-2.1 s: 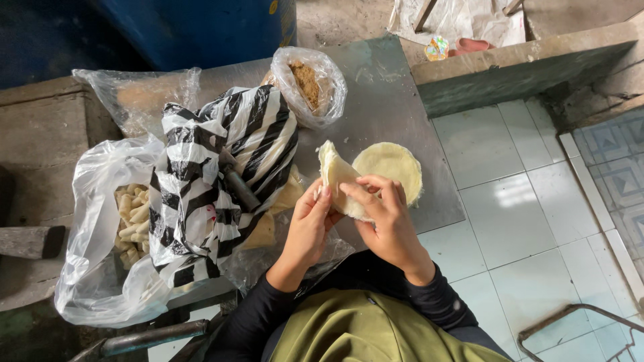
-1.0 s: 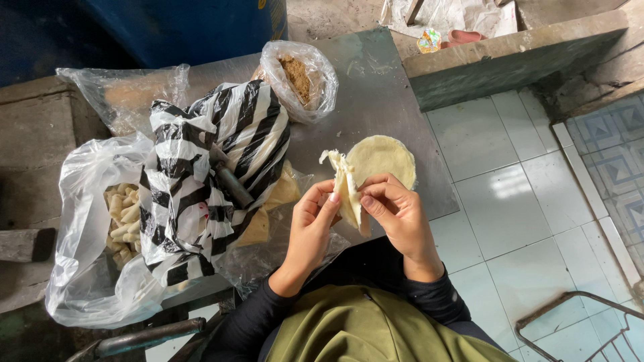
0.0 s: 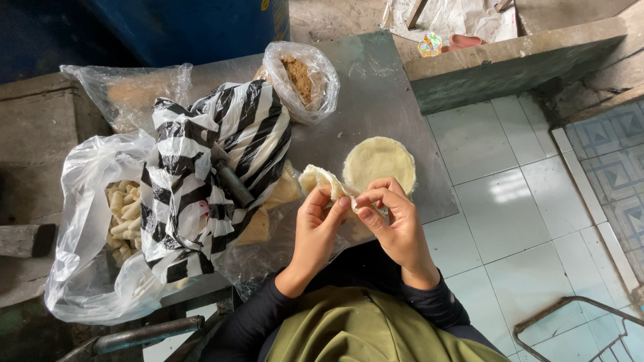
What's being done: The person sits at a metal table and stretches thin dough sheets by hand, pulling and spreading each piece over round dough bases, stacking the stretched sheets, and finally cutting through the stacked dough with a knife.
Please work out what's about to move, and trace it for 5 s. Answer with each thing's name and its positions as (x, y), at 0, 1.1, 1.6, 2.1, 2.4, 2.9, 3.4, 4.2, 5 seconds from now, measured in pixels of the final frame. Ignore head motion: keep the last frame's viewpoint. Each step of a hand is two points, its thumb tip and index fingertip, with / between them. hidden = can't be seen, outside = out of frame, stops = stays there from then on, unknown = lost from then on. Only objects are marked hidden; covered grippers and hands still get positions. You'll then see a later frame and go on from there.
bunch of thin dough sheets: (326, 185) (349, 201) (345, 197) (340, 196) (323, 178) (288, 175) (296, 174) (321, 178) (342, 161)
thin round dough sheet: hidden hidden hidden hidden (400, 172) (386, 161) (378, 170) (384, 171) (389, 160)
left hand: (345, 199)/(346, 197) (347, 206)/(351, 199) (330, 200)/(343, 186) (325, 187)/(343, 179) (289, 183)/(310, 169) (256, 182)/(270, 164) (267, 179)/(280, 163) (284, 177)/(308, 163) (335, 188)/(345, 157)
right hand: (360, 212)/(358, 205) (391, 193)/(383, 195) (380, 183)/(372, 184) (384, 180)/(375, 180) (446, 148)/(436, 148) (403, 138)/(396, 134) (397, 143)/(398, 146) (409, 138)/(427, 129) (350, 199)/(353, 188)

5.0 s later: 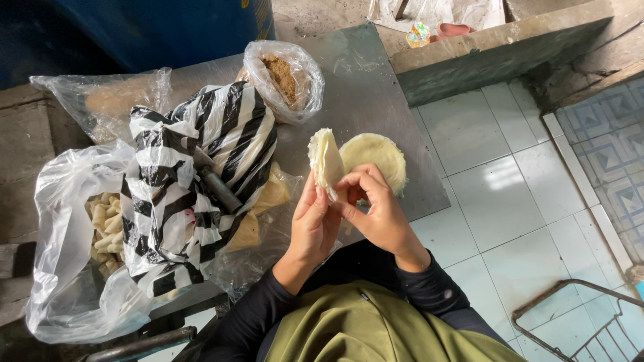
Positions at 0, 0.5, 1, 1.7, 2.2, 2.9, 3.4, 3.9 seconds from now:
bunch of thin dough sheets: (326, 163) (326, 171) (330, 168) (335, 179) (336, 171) (341, 174) (342, 176) (341, 182)
left hand: (320, 191)/(329, 158) (317, 187)/(328, 161) (331, 191)/(332, 165) (332, 189)/(337, 162) (323, 188)/(334, 164) (339, 195)/(339, 163) stops
right hand: (336, 202)/(339, 190) (355, 185)/(349, 186) (348, 200)/(348, 193) (365, 182)/(363, 181) (342, 204)/(345, 198) (356, 193)/(352, 196) (360, 191)/(359, 194) (374, 179)/(370, 180)

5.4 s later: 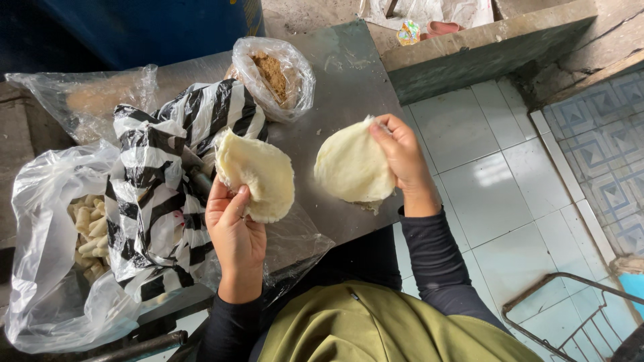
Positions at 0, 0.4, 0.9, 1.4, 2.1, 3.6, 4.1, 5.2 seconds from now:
bunch of thin dough sheets: (256, 177) (265, 177) (286, 179) (326, 178) (321, 191) (264, 188) (256, 188) (271, 188)
thin round dough sheet: hidden hidden hidden hidden hidden (416, 163) (357, 166) (362, 165)
left hand: (244, 189)/(233, 161) (256, 187)/(245, 161) (279, 187)/(270, 160) (318, 179)/(323, 175) (327, 198)/(328, 191) (226, 193)/(246, 177) (223, 196)/(240, 177) (242, 191)/(259, 174)
right hand: (375, 125)/(370, 128) (378, 140)/(383, 140) (380, 140)/(389, 137) (334, 184)/(336, 173) (342, 201)/(345, 200) (443, 144)/(434, 139) (369, 136)/(369, 139) (355, 198)/(360, 185)

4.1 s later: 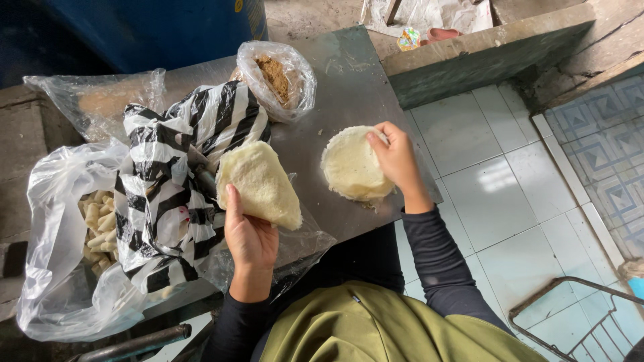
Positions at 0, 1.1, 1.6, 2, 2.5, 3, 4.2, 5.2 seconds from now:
bunch of thin dough sheets: (259, 183) (273, 183) (274, 187) (309, 185) (331, 190) (327, 191) (334, 194) (381, 186)
left hand: (227, 190)/(243, 173) (244, 185)/(262, 171) (246, 188)/(264, 174) (282, 182)/(307, 170) (325, 194)/(320, 179) (322, 191)/(322, 187) (323, 187)/(328, 185) (364, 186)/(362, 183)
right hand: (368, 133)/(368, 137) (355, 194)/(359, 181) (355, 189)/(357, 185) (359, 152)/(356, 137) (340, 189)/(337, 186) (346, 190)/(342, 187) (348, 190)/(344, 186) (378, 186)/(376, 173)

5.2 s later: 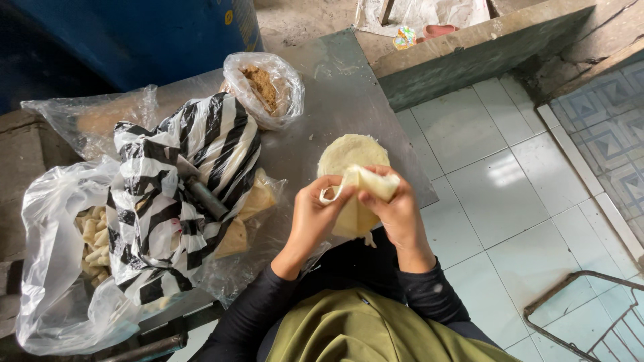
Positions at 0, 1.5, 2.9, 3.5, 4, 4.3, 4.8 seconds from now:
bunch of thin dough sheets: (368, 189) (472, 182) (457, 170) (383, 179) (348, 190) (336, 202) (379, 186)
left hand: (351, 190)/(350, 187) (334, 147)/(329, 134) (407, 153)/(407, 137) (374, 183)/(367, 172) (335, 190)/(334, 189) (318, 189)/(326, 181) (308, 171)/(315, 171)
right hand: (364, 189)/(363, 175) (490, 174)/(487, 162) (473, 174)/(467, 156) (394, 179)/(392, 172) (361, 183)/(359, 177) (355, 186)/(348, 189) (401, 171)/(393, 170)

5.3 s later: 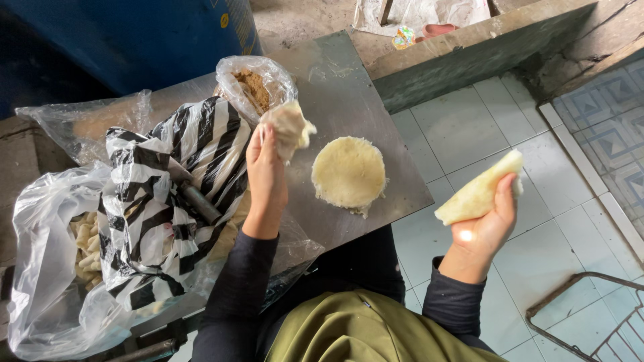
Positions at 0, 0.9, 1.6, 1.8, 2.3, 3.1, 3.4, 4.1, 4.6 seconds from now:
bunch of thin dough sheets: (480, 190) (332, 101) (283, 140) stops
thin round dough sheet: (287, 129) (350, 174) (362, 145) (374, 148) (373, 164) (349, 165) (349, 170) (352, 175) (359, 174)
left hand: (269, 125)/(285, 121) (344, 201)/(353, 191) (342, 139)/(340, 137) (349, 129)/(348, 131) (378, 151)/(375, 140) (332, 188)/(336, 191) (335, 197)/(339, 200) (340, 142)/(341, 140) (358, 159)/(354, 138)
right hand: (516, 175)/(503, 160) (338, 81)/(332, 74) (386, 134)/(378, 132) (404, 121)/(390, 123) (388, 171)/(392, 141) (374, 192)/(365, 189) (379, 194)/(369, 193) (375, 140)/(376, 132) (381, 127)/(376, 123)

